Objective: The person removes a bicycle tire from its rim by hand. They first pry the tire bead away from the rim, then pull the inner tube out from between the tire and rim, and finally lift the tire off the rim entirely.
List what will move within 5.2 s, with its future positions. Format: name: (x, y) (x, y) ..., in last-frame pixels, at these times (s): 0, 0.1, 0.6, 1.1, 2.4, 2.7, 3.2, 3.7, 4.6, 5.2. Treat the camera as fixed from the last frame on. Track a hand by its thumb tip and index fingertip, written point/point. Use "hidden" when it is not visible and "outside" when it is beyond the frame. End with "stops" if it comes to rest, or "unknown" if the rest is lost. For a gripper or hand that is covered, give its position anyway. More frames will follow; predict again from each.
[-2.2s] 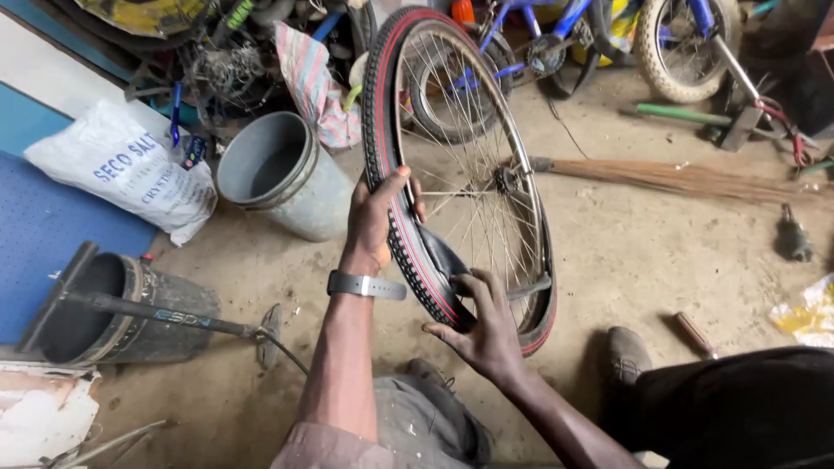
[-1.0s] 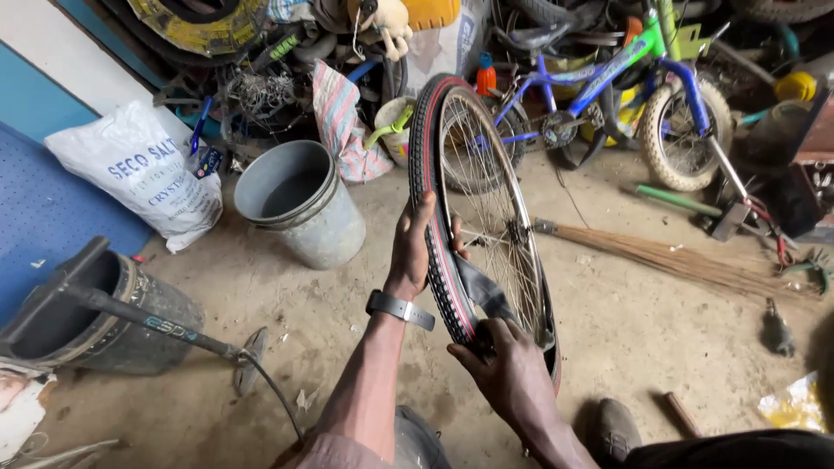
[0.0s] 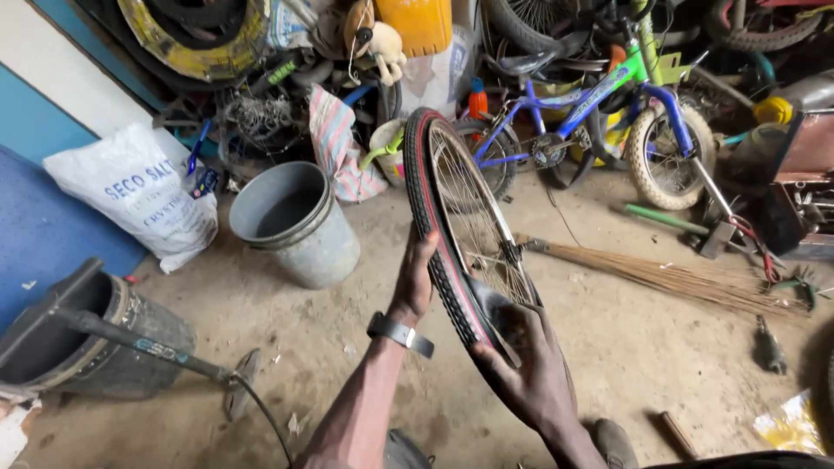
bicycle wheel with red-striped tire: (480, 248) (484, 250) (491, 242) (471, 274) (587, 272) (579, 264) (583, 254) (531, 240) (507, 256) (476, 243)
black rubber inner tube: (493, 307) (504, 310) (524, 299) (471, 313) (508, 281) (506, 271) (505, 273) (481, 266) (478, 254) (475, 276)
left hand: (433, 234)/(446, 223) (450, 236)/(457, 213) (459, 228)/(462, 204) (408, 191)/(437, 213) (410, 272)/(420, 218) (414, 272)/(419, 210) (420, 264)/(427, 205) (430, 273)/(409, 205) (405, 272)/(435, 269) (377, 240)/(419, 268)
right hand: (476, 352)/(508, 316) (482, 337)/(509, 307) (501, 332)/(537, 331) (456, 325)/(453, 309) (548, 215)/(568, 185) (534, 249)/(519, 163) (521, 222)/(522, 158) (494, 214)/(519, 161) (418, 312)/(440, 283) (488, 266)/(474, 262)

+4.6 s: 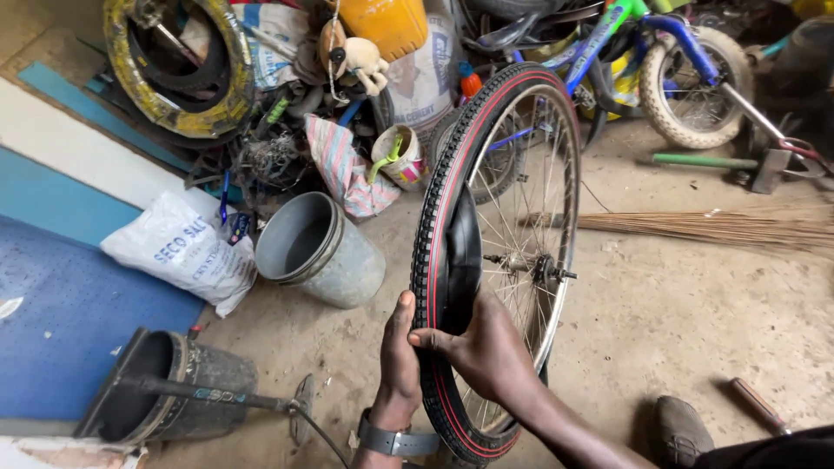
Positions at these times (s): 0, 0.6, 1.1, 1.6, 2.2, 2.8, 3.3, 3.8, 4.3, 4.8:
bicycle wheel with red-striped tire: (498, 261) (473, 247) (490, 276) (505, 231) (488, 277) (486, 291) (479, 276) (493, 261) (490, 261) (478, 268)
black rubber inner tube: (463, 267) (473, 284) (480, 291) (451, 277) (425, 334) (426, 349) (416, 346) (427, 338) (443, 335) (432, 352)
wooden-handled screwdriver: (762, 408) (762, 408) (762, 408) (723, 400) (516, 241) (412, 265) (475, 347) (510, 274) (475, 311) (603, 382)
left hand: (399, 296)/(433, 284) (371, 267)/(420, 284) (438, 286)/(413, 260) (410, 274)/(374, 234) (445, 250)/(381, 218) (446, 263)/(386, 238) (433, 244)/(371, 221) (432, 245)/(383, 228) (415, 250)/(373, 233) (412, 278)/(401, 268)
right hand: (408, 341)/(431, 303) (482, 273)/(471, 269) (569, 401)/(574, 403) (737, 387)/(762, 386) (652, 184)/(613, 161) (513, 148)/(564, 110) (570, 358)/(607, 341) (528, 302)/(528, 283) (487, 338)/(495, 331) (595, 397)/(620, 398)

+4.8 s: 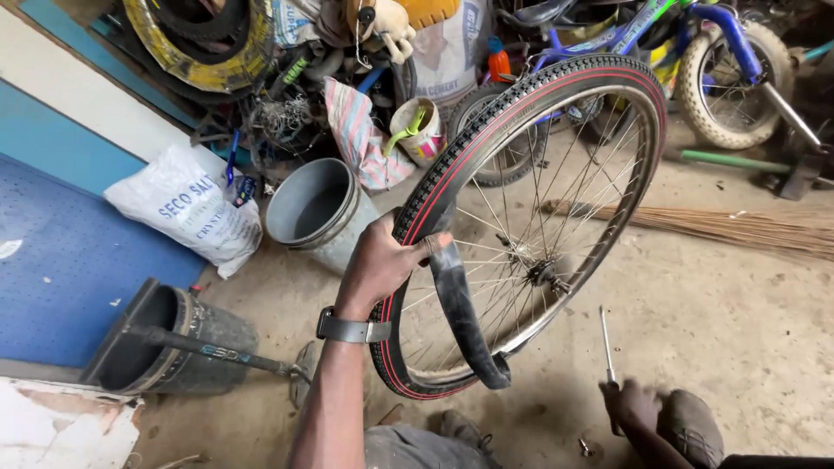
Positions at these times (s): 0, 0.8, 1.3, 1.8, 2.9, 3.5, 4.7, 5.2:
bicycle wheel with red-striped tire: (519, 232) (497, 263) (491, 274) (502, 280) (483, 283) (483, 284) (527, 250) (521, 251)
black rubber inner tube: (461, 315) (481, 298) (467, 313) (479, 323) (455, 340) (480, 358) (490, 365) (487, 366)
wooden-handled screwdriver: (610, 369) (576, 345) stops
left hand: (448, 236)/(434, 226) (398, 251)/(436, 267) (397, 260)/(437, 250) (413, 264)/(455, 262) (395, 291)/(418, 288) (398, 275)/(425, 274) (434, 242)/(456, 244) (436, 240)/(452, 256)
right hand: (600, 383)/(624, 386) (465, 301)/(478, 278) (426, 373)/(463, 338) (446, 382)/(454, 341) (453, 315)/(443, 328) (458, 299)/(448, 276) (481, 320)/(476, 311) (478, 324)/(471, 320)

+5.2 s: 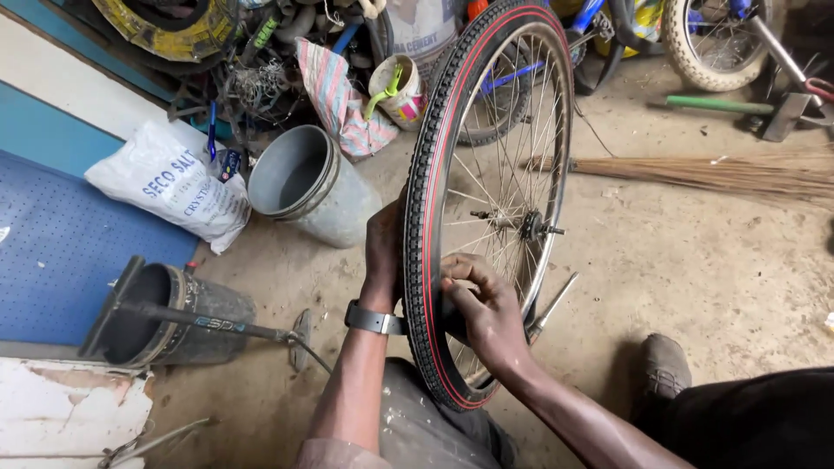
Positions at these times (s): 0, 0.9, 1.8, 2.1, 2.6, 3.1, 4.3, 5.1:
bicycle wheel with red-striped tire: (487, 206) (478, 205) (459, 194) (446, 189) (451, 182) (461, 180) (470, 179) (462, 180)
black rubber inner tube: (453, 319) (454, 309) (513, 305) (511, 295) (523, 284) (538, 277) (536, 255) (542, 274)
left hand: (404, 199)/(422, 215) (397, 191)/(415, 205) (347, 190)/(371, 195) (332, 177)/(357, 183) (352, 161)/(375, 169) (351, 145)/(378, 157) (392, 180)/(379, 152) (400, 186)/(385, 148)
right hand: (443, 279)/(438, 277) (425, 272)/(439, 262) (410, 247)/(409, 237) (418, 254)/(422, 236) (427, 242)/(425, 249) (433, 248)/(430, 244) (424, 276)/(448, 223) (422, 282)/(434, 251)

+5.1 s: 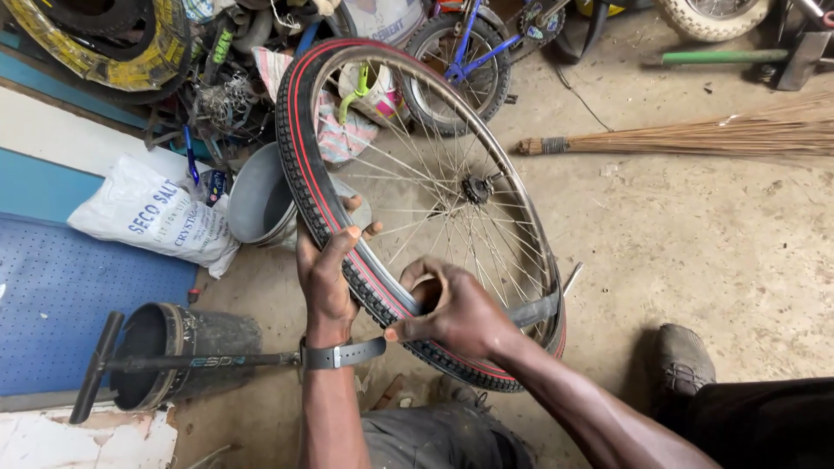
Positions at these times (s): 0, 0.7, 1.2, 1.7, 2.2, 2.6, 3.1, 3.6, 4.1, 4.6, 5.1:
bicycle wheel with red-striped tire: (424, 215) (410, 202) (411, 197) (415, 196) (435, 180) (479, 169) (519, 159) (549, 158) (542, 182) (507, 186) (492, 174)
black rubber inner tube: (528, 313) (505, 315) (498, 317) (503, 315) (497, 314) (453, 333) (460, 323) (442, 324) (407, 320) (386, 327) (396, 319)
left hand: (352, 234)/(332, 190) (331, 223)/(320, 182) (338, 213)/(328, 166) (350, 218)/(335, 164) (386, 220)/(338, 205) (397, 244)/(363, 220) (424, 231)/(384, 190) (421, 236)/(390, 196) (422, 229)/(377, 211) (388, 231)/(365, 221) (389, 222)/(381, 217)
right hand: (392, 340)/(404, 298) (398, 362)/(417, 322) (396, 357)/(414, 304) (387, 334)/(398, 299) (383, 336)/(398, 280) (416, 217)/(420, 185) (433, 200)/(438, 184) (431, 202)/(489, 142) (462, 169)/(476, 93) (433, 178)/(446, 112) (429, 282)/(423, 274)

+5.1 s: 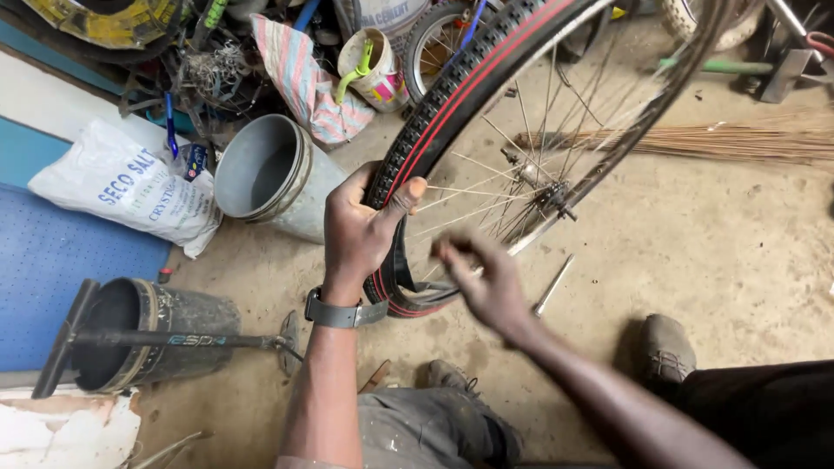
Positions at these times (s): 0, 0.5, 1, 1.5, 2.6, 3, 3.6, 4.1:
bicycle wheel with red-striped tire: (528, 143) (470, 159) (460, 150) (460, 148) (467, 153) (463, 168) (473, 171) (478, 170)
black rubber inner tube: (420, 287) (440, 293) (437, 285) (506, 278) (531, 284) (554, 284) (567, 293) (572, 294)
left hand: (421, 186)/(407, 184) (405, 163)/(401, 159) (357, 148)/(389, 133) (369, 156)/(399, 138) (363, 171)/(387, 163) (379, 176)/(397, 161) (394, 196)/(413, 185) (383, 181)/(407, 191)
right hand: (446, 256)/(441, 248) (447, 290)/(441, 284) (418, 327)/(438, 278) (411, 320)/(435, 265) (419, 303)/(441, 273) (436, 276)/(448, 237) (436, 285)/(453, 262) (445, 307)/(463, 251)

